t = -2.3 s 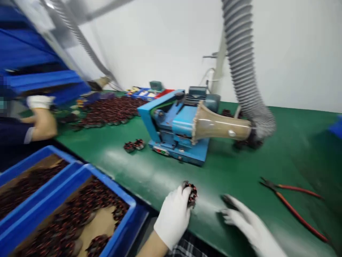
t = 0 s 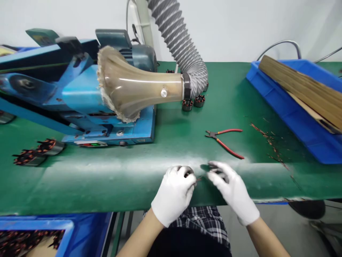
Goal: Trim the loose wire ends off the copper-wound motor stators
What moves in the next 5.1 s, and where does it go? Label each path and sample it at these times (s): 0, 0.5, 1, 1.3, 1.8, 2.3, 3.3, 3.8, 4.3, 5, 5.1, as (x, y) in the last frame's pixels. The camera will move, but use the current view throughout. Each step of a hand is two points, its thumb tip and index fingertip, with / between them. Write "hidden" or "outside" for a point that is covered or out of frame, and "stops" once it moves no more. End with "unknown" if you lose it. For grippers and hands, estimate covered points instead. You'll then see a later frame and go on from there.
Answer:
red-handled cutting pliers: (222, 139) (222, 139) (222, 139) (222, 139) (222, 139) (222, 139) (222, 139) (222, 139) (219, 138) (204, 200) (203, 199)
copper-wound motor stator: (188, 177) (187, 177) (188, 177) (187, 177) (183, 182) (188, 200) (182, 198) (176, 183) (176, 178) stops
left hand: (191, 182)/(194, 183) (191, 183)/(194, 183) (189, 183)/(194, 182) (189, 184)/(194, 182) (184, 194)/(183, 170) (180, 200)/(190, 182) (184, 204)/(190, 192) (179, 191)/(181, 175) (181, 183)/(186, 176) (181, 179)/(184, 179) (181, 179)/(184, 179)
right hand: (209, 172)/(207, 168) (227, 176)/(227, 175) (201, 183)/(197, 186) (199, 180)/(198, 186) (202, 179)/(192, 177) (199, 188)/(209, 199) (197, 181)/(199, 191) (191, 179)/(190, 184) (213, 141)/(218, 127) (197, 201)/(198, 205) (195, 199)/(196, 203)

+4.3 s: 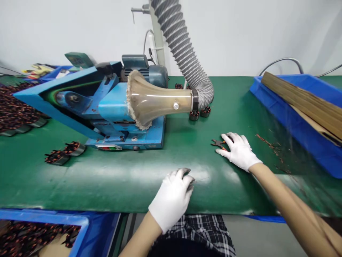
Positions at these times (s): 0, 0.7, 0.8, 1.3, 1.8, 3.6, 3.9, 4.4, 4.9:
red-handled cutting pliers: (226, 146) (210, 206) (210, 205) (209, 207) (211, 205) (231, 149) stops
copper-wound motor stator: (185, 182) (186, 184) (186, 183) (186, 184) (186, 184) (205, 117) stops
copper-wound motor stator: (75, 148) (75, 148) (75, 148) (75, 148) (75, 148) (148, 180) (187, 182) (185, 189) (184, 189)
left hand: (189, 187)/(194, 181) (189, 184)/(191, 184) (189, 184)/(191, 184) (189, 184)/(191, 185) (190, 184)/(191, 186) (146, 196)/(147, 179) (184, 200)/(177, 170) (186, 200)/(182, 171) (185, 199)/(176, 174)
right hand: (219, 149)/(224, 135) (204, 207)/(205, 211) (202, 205)/(203, 209) (201, 204)/(202, 209) (201, 197)/(209, 205) (189, 183)/(188, 168) (185, 185)/(181, 174) (187, 183)/(191, 181) (186, 197)/(185, 172)

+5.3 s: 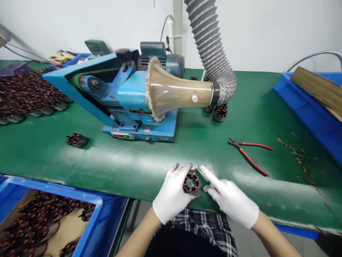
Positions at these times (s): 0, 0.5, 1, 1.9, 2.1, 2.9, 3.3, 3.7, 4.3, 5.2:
copper-wound motor stator: (191, 183) (190, 183) (198, 188) (199, 180) (200, 179) (195, 184) (197, 188) (203, 203) (204, 194) (193, 188)
left hand: (195, 193)/(191, 165) (195, 191)/(191, 168) (208, 214)/(202, 160) (199, 186)/(202, 186) (199, 186)/(202, 185) (193, 195)/(194, 169) (194, 196)/(196, 175) (192, 207)/(204, 195) (196, 202)/(203, 190) (191, 199)/(195, 178)
right hand: (212, 186)/(202, 166) (209, 182)/(198, 180) (200, 192)/(192, 170) (223, 172)/(220, 177) (211, 182)/(208, 182) (207, 183)/(200, 179) (211, 183)/(203, 188) (209, 185)/(209, 195) (210, 189)/(211, 199) (224, 181)/(220, 189)

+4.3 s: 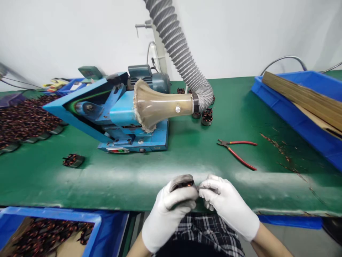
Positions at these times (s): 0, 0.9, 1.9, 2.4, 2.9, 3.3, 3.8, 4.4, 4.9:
red-handled cutting pliers: (234, 148) (234, 148) (222, 208) (219, 206) (229, 162) (248, 142) (240, 145) (231, 148) (231, 148)
copper-wound motor stator: (184, 190) (183, 190) (190, 184) (190, 184) (170, 175) (186, 121) stops
copper-wound motor stator: (73, 161) (73, 161) (73, 161) (73, 161) (73, 161) (73, 161) (65, 169) (170, 185) (189, 190)
left hand: (189, 204)/(193, 191) (187, 203)/(189, 181) (197, 188)/(200, 191) (197, 190)/(200, 193) (165, 190)/(165, 184) (188, 157)/(186, 141) (84, 172)/(69, 164) (165, 198)/(168, 180) (191, 197)/(185, 176)
right hand: (200, 189)/(203, 198) (215, 180)/(213, 189) (219, 215)/(225, 224) (211, 206)/(218, 216) (226, 155)/(223, 154) (239, 140)/(244, 142) unknown

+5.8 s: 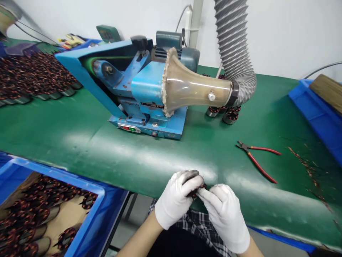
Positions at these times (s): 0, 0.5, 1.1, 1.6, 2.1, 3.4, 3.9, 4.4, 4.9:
copper-wound motor stator: (196, 187) (196, 185) (195, 181) (195, 181) (200, 179) (191, 178) (196, 190) (198, 185) (197, 189)
left hand: (194, 188)/(202, 180) (190, 185)/(199, 175) (198, 191)/(198, 166) (202, 196)/(200, 165) (202, 187)/(209, 177) (191, 189)/(195, 166) (192, 194)/(201, 177) (196, 198)/(203, 172) (196, 199)/(209, 183)
right hand: (209, 193)/(199, 191) (211, 196)/(203, 192) (214, 177)/(204, 169) (231, 182)/(221, 172) (207, 184)/(204, 189) (212, 180)/(202, 176) (212, 189)/(222, 203) (216, 188)/(217, 196) (216, 185)/(217, 195)

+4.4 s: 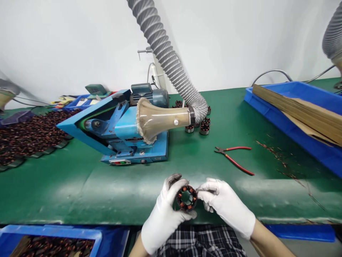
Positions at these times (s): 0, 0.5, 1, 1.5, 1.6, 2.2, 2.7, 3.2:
red-handled cutting pliers: (231, 155) (231, 155) (231, 155) (230, 155) (230, 156) (219, 215) (215, 214) (197, 197)
copper-wound motor stator: (186, 198) (185, 201) (186, 197) (189, 193) (190, 193) (190, 194) (190, 194) (161, 189)
left hand: (186, 211)/(186, 184) (186, 211)/(191, 191) (188, 207)/(190, 189) (193, 198)/(197, 193) (194, 195)/(197, 196) (193, 193)/(195, 197) (193, 195)/(195, 198) (163, 193)/(163, 186)
right hand: (198, 194)/(200, 202) (198, 192)/(201, 200) (196, 193)/(196, 199) (227, 160)/(232, 146) (225, 159)/(231, 150) (217, 225)/(225, 231) (205, 213)/(211, 222) (200, 195)/(194, 191)

